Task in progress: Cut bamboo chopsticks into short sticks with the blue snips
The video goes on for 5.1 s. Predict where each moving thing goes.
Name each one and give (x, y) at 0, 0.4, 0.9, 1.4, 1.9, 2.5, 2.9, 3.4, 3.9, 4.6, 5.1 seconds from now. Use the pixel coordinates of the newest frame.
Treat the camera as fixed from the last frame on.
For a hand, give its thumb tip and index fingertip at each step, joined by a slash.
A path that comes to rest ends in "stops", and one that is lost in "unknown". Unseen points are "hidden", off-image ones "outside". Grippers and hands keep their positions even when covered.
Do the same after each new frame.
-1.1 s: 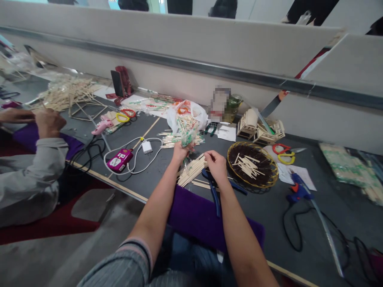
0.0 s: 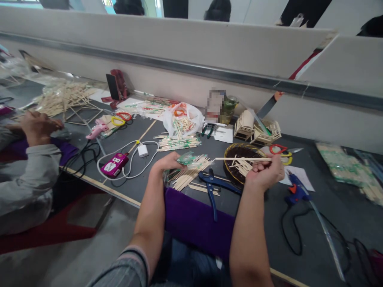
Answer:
bunch of clear and green plastic wrappers: (189, 160) (179, 150) (179, 148) (189, 155) (184, 158) (179, 138) (182, 145) (184, 144) (184, 144) (179, 137) (181, 132)
pair of bamboo chopsticks: (247, 159) (216, 165) (189, 173) hidden hidden hidden hidden hidden hidden hidden hidden
left hand: (185, 169)/(184, 169) (191, 156)/(186, 158) (190, 151)/(190, 155) (187, 161)/(184, 164) (194, 152)/(198, 154) (178, 145)/(176, 143) (179, 150)/(180, 147) (180, 149)/(180, 147) (177, 148)/(180, 147) (184, 138)/(187, 140) (183, 136)/(185, 140)
right hand: (276, 154)/(269, 158) (238, 147)/(232, 152) (196, 166)/(197, 164) (201, 162)/(199, 164) (192, 163)/(188, 165) (195, 173)/(185, 174) (197, 168)/(188, 168) (198, 167)/(190, 166) (185, 172)/(179, 164) (186, 177)/(185, 177) (188, 167)/(183, 165)

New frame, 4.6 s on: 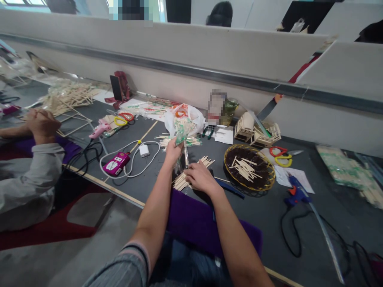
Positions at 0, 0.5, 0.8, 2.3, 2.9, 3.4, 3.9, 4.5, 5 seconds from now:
bunch of clear and green plastic wrappers: (180, 137) (181, 132) (183, 140) (194, 149) (178, 140) (174, 147) (178, 149) (185, 141) (180, 138)
pair of bamboo chopsticks: hidden hidden hidden (197, 148) (235, 156) (192, 172) hidden hidden hidden
left hand: (185, 138)/(187, 140) (184, 137)/(185, 140) (178, 144)/(182, 142) (191, 156)/(192, 157) (183, 145)/(183, 147) (182, 141)/(183, 143) (184, 141)/(184, 146) (181, 146)/(182, 144) (190, 142)/(187, 142)
right hand: (186, 177)/(185, 177) (188, 167)/(184, 164) (190, 166)/(185, 164) (214, 151)/(213, 146) (258, 150)/(253, 152) (206, 156)/(208, 157) (190, 167)/(190, 174) (192, 163)/(192, 168) (197, 159)/(194, 163)

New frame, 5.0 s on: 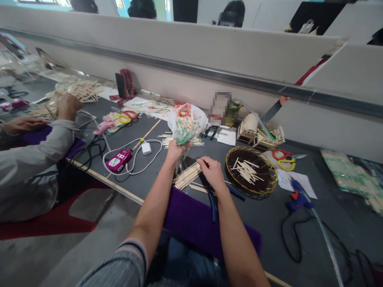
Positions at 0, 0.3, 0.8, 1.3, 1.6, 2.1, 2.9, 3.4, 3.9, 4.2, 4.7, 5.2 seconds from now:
bunch of clear and green plastic wrappers: (183, 137) (181, 141) (189, 147) (198, 155) (189, 152) (169, 145) (174, 135) (185, 141) (178, 130) (176, 137) (186, 143) (196, 151)
pair of bamboo chopsticks: (186, 136) (185, 138) (197, 144) (209, 155) (223, 153) (195, 172) hidden hidden hidden hidden hidden hidden
pair of bamboo chopsticks: hidden hidden hidden hidden hidden hidden hidden hidden (181, 127) (179, 132) (193, 139) (209, 154)
left hand: (193, 142)/(189, 141) (192, 147)/(188, 147) (196, 155)/(192, 155) (193, 159)/(197, 160) (182, 154)/(186, 153) (174, 137)/(177, 140) (184, 138)/(180, 142) (182, 146)/(183, 144) (181, 136)/(181, 133) (187, 141)/(184, 142) (190, 149)/(188, 151) (190, 156)/(193, 155)
right hand: (198, 159)/(195, 163) (198, 160)/(195, 163) (210, 153)/(209, 150) (226, 151)/(224, 150) (248, 152)/(245, 152) (212, 153)/(211, 156) (190, 165)/(190, 171) (201, 157)/(200, 163) (203, 156)/(202, 162) (203, 156)/(202, 161) (206, 154)/(204, 154) (224, 151)/(221, 151)

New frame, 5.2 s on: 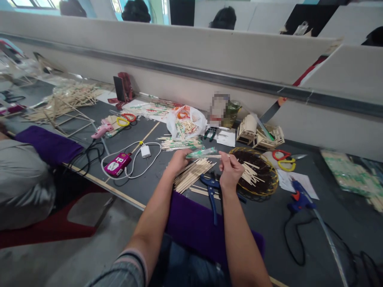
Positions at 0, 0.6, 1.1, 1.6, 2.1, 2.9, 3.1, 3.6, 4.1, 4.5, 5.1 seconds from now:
bunch of clear and green plastic wrappers: (196, 154) (169, 147) (181, 150) (183, 139) (185, 143) (185, 137) (183, 136) (183, 141) (178, 133) (181, 145) (199, 157)
pair of bamboo chopsticks: (209, 156) (193, 176) hidden hidden hidden hidden hidden hidden hidden hidden hidden
pair of bamboo chopsticks: hidden hidden hidden hidden hidden hidden hidden hidden (180, 131) (184, 141) (204, 156)
left hand: (190, 158)/(194, 157) (179, 141)/(177, 144) (192, 149)/(190, 149) (183, 145)/(181, 144) (179, 148)/(181, 145) (182, 143)/(183, 141) (190, 140)/(187, 144) (176, 146)/(181, 143) (183, 139)/(183, 138) (192, 147)/(190, 150) (193, 161)/(198, 161)
right hand: (225, 154)/(221, 153) (209, 155)/(207, 161) (198, 163)/(196, 161) (196, 165)/(193, 167) (198, 164)/(195, 167) (201, 163)/(196, 164) (201, 162)/(197, 163) (201, 163)/(197, 164) (201, 163)/(197, 164) (201, 163)/(197, 164) (220, 154)/(218, 149)

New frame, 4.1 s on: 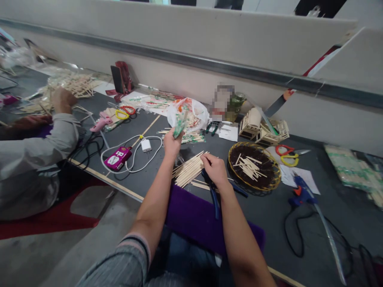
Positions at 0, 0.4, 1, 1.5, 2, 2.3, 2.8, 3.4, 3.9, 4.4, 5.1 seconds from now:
bunch of clear and green plastic wrappers: (179, 126) (183, 139) (200, 151) (177, 134) (169, 138) (175, 143) (180, 137) (181, 138) (177, 134) (186, 137) (199, 148)
pair of bamboo chopsticks: (181, 124) (185, 135) (206, 150) (227, 155) (194, 168) hidden hidden hidden hidden hidden hidden
pair of bamboo chopsticks: hidden hidden hidden hidden hidden hidden hidden hidden (179, 130) (191, 135) (215, 150)
left hand: (184, 132)/(184, 131) (194, 141)/(191, 143) (194, 155)/(199, 155) (181, 138)/(181, 140) (179, 131)/(179, 134) (183, 134)/(183, 136) (192, 133)/(189, 139) (179, 140)/(179, 139) (187, 134)/(187, 136) (192, 142)/(189, 145) (192, 153)/(197, 155)
right hand: (203, 157)/(198, 158) (203, 157)/(199, 158) (222, 148)/(221, 143) (251, 147)/(246, 151) (209, 151)/(211, 147) (197, 158)/(195, 163) (190, 164)/(188, 168) (201, 156)/(197, 160) (201, 157)/(197, 160) (203, 156)/(199, 158) (232, 149)/(230, 147)

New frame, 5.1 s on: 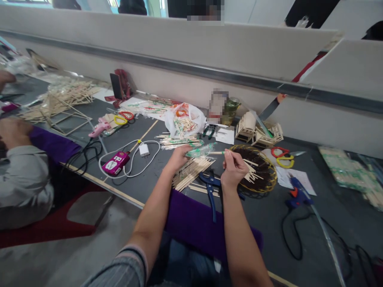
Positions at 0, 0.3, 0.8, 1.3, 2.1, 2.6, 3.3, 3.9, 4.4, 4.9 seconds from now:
bunch of clear and green plastic wrappers: (196, 151) (185, 146) (170, 144) (175, 148) (172, 134) (182, 140) (174, 134) (184, 141) (197, 152) (167, 137)
pair of bamboo chopsticks: (211, 153) (233, 153) (190, 173) hidden hidden hidden hidden hidden hidden hidden
pair of bamboo chopsticks: hidden hidden hidden hidden hidden hidden (177, 132) (187, 138) (204, 153) (224, 157)
left hand: (190, 157)/(195, 158) (181, 151)/(185, 150) (178, 138)/(178, 141) (185, 140)/(183, 144) (184, 136)/(180, 141) (180, 146)/(180, 144) (185, 137)/(183, 138) (190, 148)/(187, 149) (188, 157)/(194, 156) (174, 139)/(175, 140)
right hand: (228, 152)/(226, 151) (259, 156)/(257, 159) (206, 154)/(206, 158) (190, 165)/(190, 170) (188, 169)/(187, 177) (194, 162)/(191, 166) (182, 176)/(182, 172) (197, 161)/(192, 160) (220, 151)/(216, 148) (248, 148)/(242, 154)

